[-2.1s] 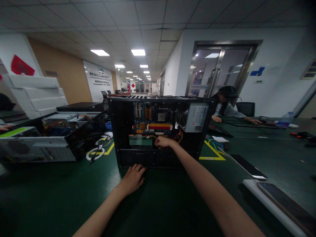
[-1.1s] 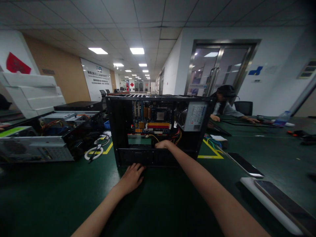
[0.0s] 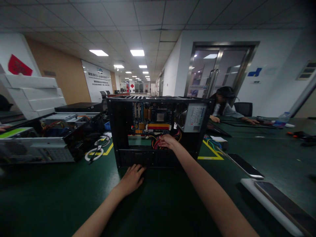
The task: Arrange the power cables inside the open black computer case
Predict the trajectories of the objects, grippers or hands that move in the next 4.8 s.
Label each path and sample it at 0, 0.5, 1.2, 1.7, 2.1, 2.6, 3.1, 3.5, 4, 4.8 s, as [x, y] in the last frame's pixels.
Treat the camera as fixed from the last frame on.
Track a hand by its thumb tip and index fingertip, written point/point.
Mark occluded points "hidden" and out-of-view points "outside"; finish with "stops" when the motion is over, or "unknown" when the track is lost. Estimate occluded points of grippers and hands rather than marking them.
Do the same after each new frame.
red, yellow and black power cable bundle: [161, 142] [160, 142] [159, 142] [159, 142] [160, 143] [170, 143] [171, 143] [171, 143] [171, 143] [170, 140]
right hand: [159, 137]/[159, 138] [161, 138]/[161, 138] [161, 137]/[161, 137] [162, 137]/[160, 137] [161, 139]/[160, 140] [174, 138]/[172, 138] [184, 150]/[181, 151] [183, 155]/[179, 150] [184, 155]/[179, 149] [158, 144]/[155, 146]

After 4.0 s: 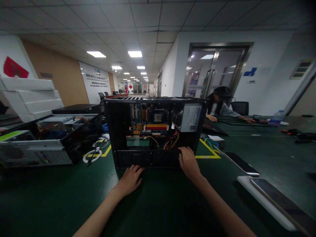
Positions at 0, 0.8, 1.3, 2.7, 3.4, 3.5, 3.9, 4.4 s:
red, yellow and black power cable bundle: [168, 143] [168, 140] [168, 141] [158, 143] stops
right hand: [181, 155]/[177, 149] [156, 144]/[153, 146] [152, 150]/[150, 150] [155, 139]/[157, 138] [159, 138]/[161, 136] stops

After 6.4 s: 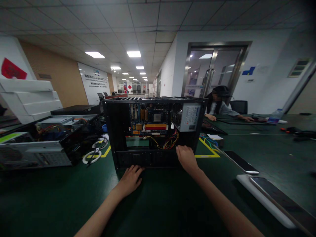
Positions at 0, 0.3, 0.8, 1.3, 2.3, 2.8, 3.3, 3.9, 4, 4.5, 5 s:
red, yellow and black power cable bundle: [168, 142] [168, 142] [168, 142] [168, 142] [167, 140] [167, 140] [163, 141] [158, 142] stops
right hand: [177, 148]/[178, 152] [177, 151]/[176, 150] [177, 151]/[175, 147] [164, 140]/[161, 141] [153, 152]/[152, 152] [153, 153]/[153, 155] [152, 145]/[153, 147] [158, 137]/[159, 138] stops

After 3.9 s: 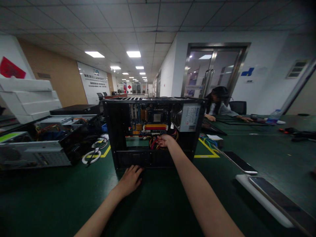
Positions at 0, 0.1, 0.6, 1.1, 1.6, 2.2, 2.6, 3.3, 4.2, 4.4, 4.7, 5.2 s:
red, yellow and black power cable bundle: [157, 142] [157, 142] [157, 142] [157, 142] [158, 143] [162, 143] [167, 143] [168, 143] [168, 143] [168, 143] [168, 143] hidden
right hand: [158, 138]/[158, 138] [159, 138]/[159, 138] [159, 137]/[159, 137] [159, 137]/[159, 137] [159, 137]/[159, 137] [158, 138]/[158, 139] [166, 141]/[165, 140] [180, 152]/[177, 151] [181, 156]/[177, 149] [181, 154]/[176, 149] [173, 147]/[169, 144] unknown

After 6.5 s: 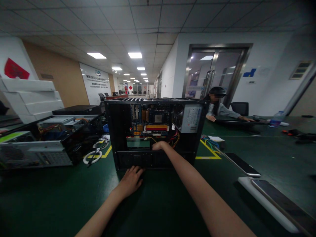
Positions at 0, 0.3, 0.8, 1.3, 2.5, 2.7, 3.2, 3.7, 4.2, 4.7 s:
red, yellow and black power cable bundle: [168, 141] [168, 141] [161, 143] [159, 143] [158, 143] [159, 143] [158, 143] [162, 144] [167, 143] [169, 143]
right hand: [153, 154]/[154, 156] [153, 153]/[153, 153] [153, 143]/[153, 144] [159, 139]/[156, 139] [160, 138]/[160, 137] [160, 138]/[160, 137] [160, 138]/[159, 137] [156, 145]/[157, 143] [163, 148]/[162, 146] [177, 147]/[175, 147]

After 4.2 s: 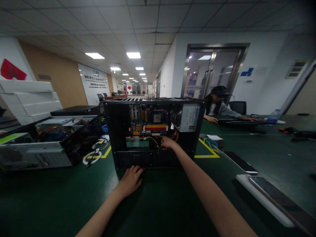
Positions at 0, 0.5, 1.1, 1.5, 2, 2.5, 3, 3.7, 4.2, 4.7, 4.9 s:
red, yellow and black power cable bundle: [166, 143] [169, 143] [169, 143] [169, 143] [168, 141] [168, 141] [168, 140] [160, 143] stops
right hand: [162, 147]/[161, 146] [176, 146]/[174, 146] [178, 150]/[177, 150] [177, 148]/[175, 149] [158, 143]/[156, 144] [152, 149]/[151, 149] [152, 153]/[153, 153] [157, 142]/[157, 142] [159, 139]/[159, 139] stops

